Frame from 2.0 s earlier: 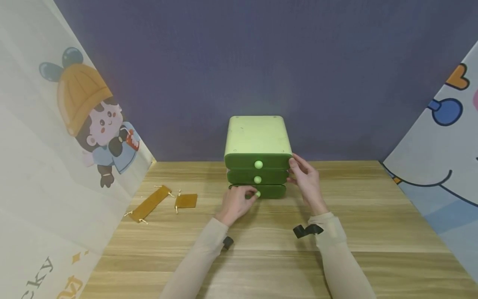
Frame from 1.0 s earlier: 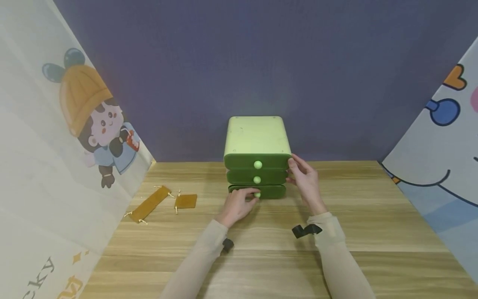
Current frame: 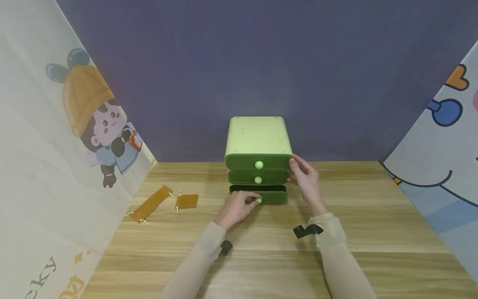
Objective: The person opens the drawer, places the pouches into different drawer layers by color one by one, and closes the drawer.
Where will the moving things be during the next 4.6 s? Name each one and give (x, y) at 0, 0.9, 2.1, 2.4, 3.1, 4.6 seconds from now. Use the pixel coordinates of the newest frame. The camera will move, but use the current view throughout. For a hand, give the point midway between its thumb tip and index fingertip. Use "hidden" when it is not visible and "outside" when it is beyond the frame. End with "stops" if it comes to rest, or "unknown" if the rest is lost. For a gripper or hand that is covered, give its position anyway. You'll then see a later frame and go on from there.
green plastic drawer with round knob: (260, 194) (260, 196) (259, 200) (259, 202) (258, 204) (259, 208)
left hand: (263, 201) (263, 204) (264, 214) (263, 216) (263, 222) (264, 230)

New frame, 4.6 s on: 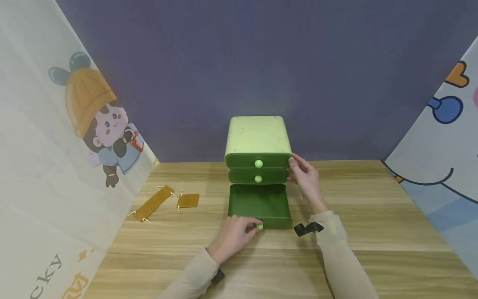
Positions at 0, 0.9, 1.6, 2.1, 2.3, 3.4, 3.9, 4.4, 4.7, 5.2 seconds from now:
left hand: (264, 229) (264, 231) (256, 223) (246, 219) (242, 218) (207, 204) (196, 202) (190, 202) stops

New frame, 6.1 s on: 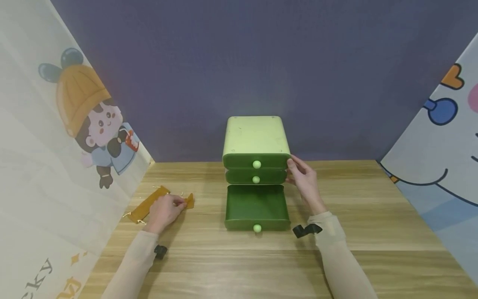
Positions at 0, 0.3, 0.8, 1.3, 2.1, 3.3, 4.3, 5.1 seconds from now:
orange drawstring pouch: (187, 201) (189, 200) (191, 199) (193, 200) (202, 200) (222, 198) (243, 200) (249, 211)
left hand: (186, 205) (187, 203) (189, 203) (192, 203) (201, 204) (221, 202) (242, 204) (247, 205)

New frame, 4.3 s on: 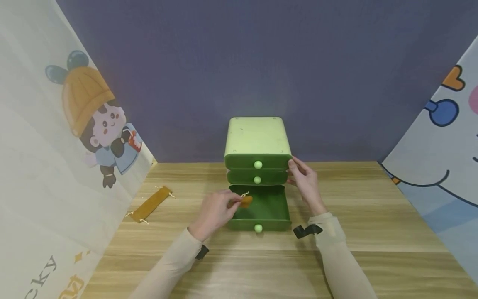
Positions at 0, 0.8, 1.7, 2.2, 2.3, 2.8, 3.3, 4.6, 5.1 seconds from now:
orange drawstring pouch: (244, 200) (250, 211) stops
left hand: (243, 204) (248, 205) (238, 206) (231, 206) (230, 207) (224, 210) (215, 210) (183, 208) (163, 205)

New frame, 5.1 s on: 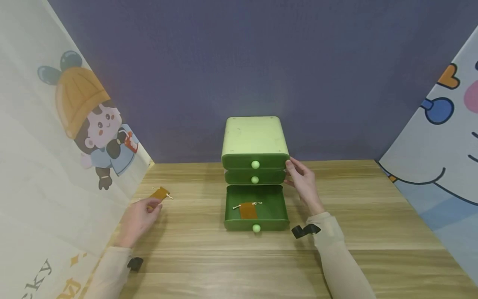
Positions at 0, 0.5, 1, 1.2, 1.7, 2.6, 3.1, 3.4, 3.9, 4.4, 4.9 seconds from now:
orange drawstring pouch: (140, 213) (140, 212) (143, 210) (143, 210) (146, 211) (153, 208) (158, 206) (161, 205) (168, 206) (179, 203) (190, 204)
left hand: (160, 206) (144, 210) (141, 216) (140, 215) (141, 219) (151, 214) (155, 212) (157, 213) (166, 211) (178, 210) (190, 211)

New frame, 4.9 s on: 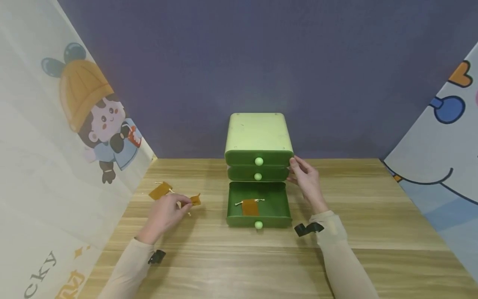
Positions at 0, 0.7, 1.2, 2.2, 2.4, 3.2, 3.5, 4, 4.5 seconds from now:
orange drawstring pouch: (193, 200) (212, 198) (225, 198) (239, 196) (242, 195) (250, 193) (251, 200) stops
left hand: (192, 206) (212, 204) (226, 203) (239, 202) (241, 200) (249, 197) (245, 197) (238, 199) (228, 200)

